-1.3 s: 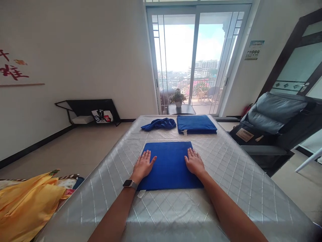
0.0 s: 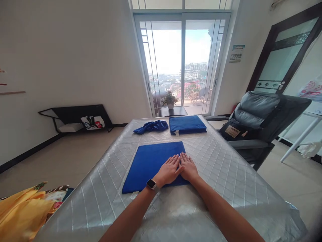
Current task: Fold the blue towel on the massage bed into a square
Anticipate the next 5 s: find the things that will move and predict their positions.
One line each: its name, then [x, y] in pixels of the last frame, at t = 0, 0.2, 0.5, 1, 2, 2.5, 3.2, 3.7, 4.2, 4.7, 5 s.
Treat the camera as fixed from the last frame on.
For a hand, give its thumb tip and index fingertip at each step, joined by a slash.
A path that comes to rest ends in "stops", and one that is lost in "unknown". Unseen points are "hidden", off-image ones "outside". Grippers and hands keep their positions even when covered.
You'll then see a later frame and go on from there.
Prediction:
left hand: [181, 167]/[180, 157] [184, 165]/[182, 156] [155, 170]/[152, 161] [148, 171]/[143, 162] [185, 178]/[182, 166] [146, 181]/[141, 169] [144, 182]/[139, 170] [144, 182]/[137, 171] [182, 165]/[179, 156] [151, 161]/[148, 155] [144, 161]/[140, 155]
right hand: [179, 163]/[180, 154] [179, 164]/[180, 155] [178, 162]/[181, 154] [179, 164]/[181, 155] [180, 177]/[181, 165] [178, 176]/[181, 165] [175, 162]/[179, 154] [176, 159]/[180, 153] [178, 161]/[179, 153] unknown

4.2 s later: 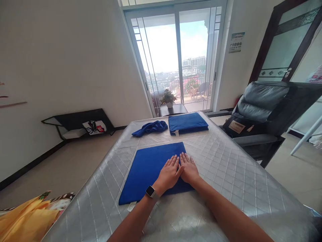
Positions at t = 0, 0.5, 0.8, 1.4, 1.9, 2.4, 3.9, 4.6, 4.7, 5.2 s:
left hand: [183, 170]/[180, 159] [150, 166]/[147, 159] [143, 166]/[139, 160] [143, 166]/[138, 159] [169, 162]/[165, 154] [168, 158]/[166, 152] [146, 156]/[142, 150] [175, 150]/[173, 145] [170, 151]/[167, 146] [149, 153]/[144, 148]

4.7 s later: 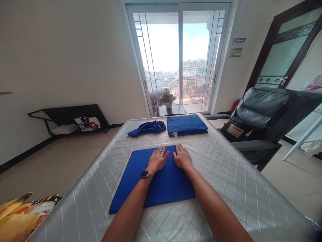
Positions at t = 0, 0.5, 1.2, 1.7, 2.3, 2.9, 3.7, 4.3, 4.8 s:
left hand: [168, 154]/[165, 148] [146, 155]/[141, 150] [146, 155]/[141, 149] [142, 155]/[137, 150] [179, 159]/[180, 152] [143, 162]/[139, 156] [145, 162]/[139, 155] [165, 153]/[161, 148] [159, 154]/[157, 149]
right hand: [174, 152]/[177, 146] [174, 152]/[177, 146] [173, 154]/[175, 146] [173, 159]/[178, 151] [175, 161]/[176, 151] [173, 159]/[178, 151] [173, 152]/[177, 145] stops

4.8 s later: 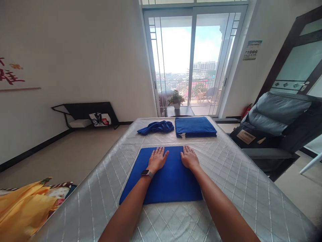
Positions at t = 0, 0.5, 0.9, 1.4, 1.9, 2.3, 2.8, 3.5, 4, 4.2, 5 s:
left hand: [167, 153]/[164, 148] [151, 153]/[145, 148] [151, 153]/[145, 148] [150, 151]/[146, 146] [183, 163]/[182, 155] [151, 165]/[147, 158] [151, 166]/[147, 158] [145, 165]/[139, 158] [187, 168]/[186, 159] [168, 172]/[165, 161] [146, 178]/[142, 166]
right hand: [181, 152]/[184, 146] [181, 152]/[184, 146] [181, 161]/[185, 153] [181, 160]/[184, 153] [182, 162]/[184, 153] [181, 161]/[185, 153] [182, 162]/[185, 153] [182, 168]/[186, 159] [184, 170]/[185, 159] [183, 169]/[186, 159] [184, 183]/[188, 171]

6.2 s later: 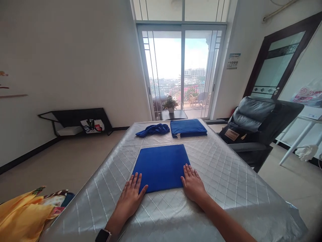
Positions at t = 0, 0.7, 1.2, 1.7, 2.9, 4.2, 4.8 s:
left hand: [145, 188]/[139, 175] [139, 193]/[142, 186] [175, 173]/[172, 163] [169, 166]/[166, 157] [147, 166]/[143, 159] [150, 152]/[145, 148] [150, 152]/[145, 148]
right hand: [182, 177]/[184, 166] [179, 160]/[181, 154] [179, 161]/[182, 154] [179, 161]/[181, 154] [178, 151]/[180, 145] stops

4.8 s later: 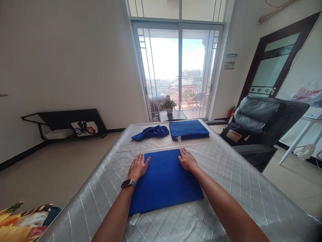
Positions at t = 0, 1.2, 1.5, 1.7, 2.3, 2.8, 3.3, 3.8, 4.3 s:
left hand: [149, 158]/[143, 154] [149, 158]/[143, 154] [149, 158]/[143, 154] [149, 158]/[143, 154] [149, 157]/[143, 154] [185, 155]/[183, 149] [149, 158]/[144, 154] [149, 158]/[143, 154] [156, 156]/[149, 152]

